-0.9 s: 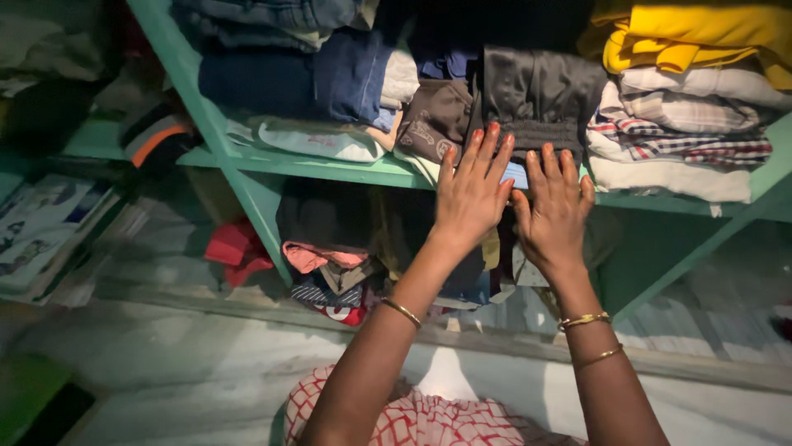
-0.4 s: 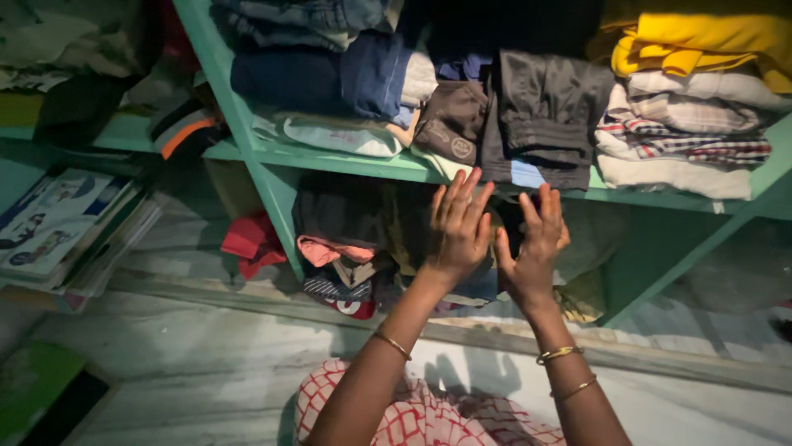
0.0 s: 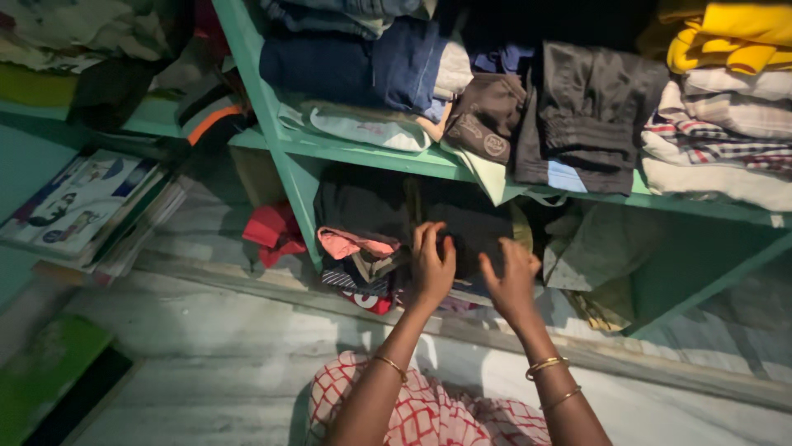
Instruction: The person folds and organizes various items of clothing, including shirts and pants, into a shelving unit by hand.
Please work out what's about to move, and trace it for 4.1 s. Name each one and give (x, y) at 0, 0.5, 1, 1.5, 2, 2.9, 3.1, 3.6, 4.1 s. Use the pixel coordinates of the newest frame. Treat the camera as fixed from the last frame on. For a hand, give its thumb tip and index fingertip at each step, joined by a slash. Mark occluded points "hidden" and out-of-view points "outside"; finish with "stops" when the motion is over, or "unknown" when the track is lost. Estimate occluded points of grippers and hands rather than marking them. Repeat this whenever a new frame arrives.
dark grey shorts: (470, 230) (470, 234) (469, 235) (479, 232) (506, 231) (504, 241) (509, 236) (531, 248) (540, 249)
left hand: (448, 240)/(442, 225) (442, 256)/(425, 238) (445, 248)/(432, 240) (480, 252)/(461, 250) (504, 246)/(492, 237) (461, 255)/(466, 242) (473, 260)/(476, 244) (523, 275)/(520, 254) (516, 278)/(513, 253)
right hand: (480, 259)/(496, 242) (451, 285)/(468, 289) (483, 276)/(501, 249) (459, 289)/(475, 296) (524, 262)/(537, 244) (547, 266)/(587, 225) (529, 271)/(566, 231) (553, 262)/(573, 228) (521, 291)/(576, 226)

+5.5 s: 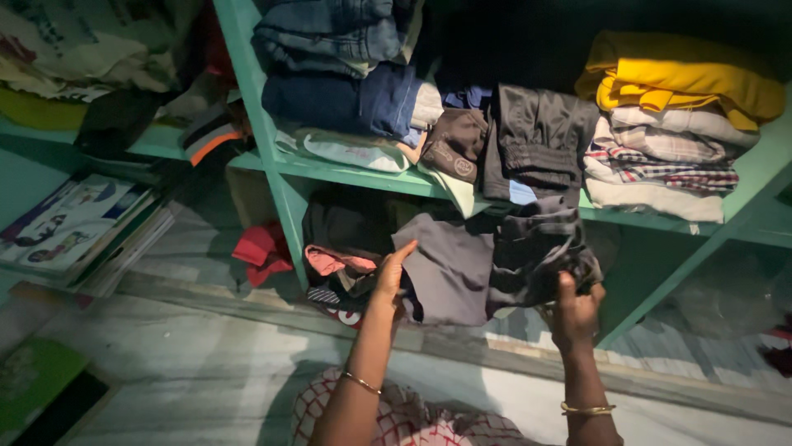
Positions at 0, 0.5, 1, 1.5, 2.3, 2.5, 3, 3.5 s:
dark grey shorts: (497, 264) (496, 268) (512, 276) (500, 273) (463, 266) (482, 258) (581, 218) (495, 115)
left hand: (413, 241)/(426, 244) (416, 249)/(400, 231) (422, 261)/(420, 256) (414, 252)/(415, 246) (455, 255)/(440, 223) (476, 264)/(468, 224) (518, 253)/(510, 206) (457, 165)/(430, 151)
right hand: (565, 273)/(557, 260) (562, 277)/(567, 272) (605, 268)/(589, 259) (568, 278)/(576, 270) (447, 324)/(451, 279) (472, 318)/(488, 271) (503, 277)/(551, 251) (488, 182)/(481, 139)

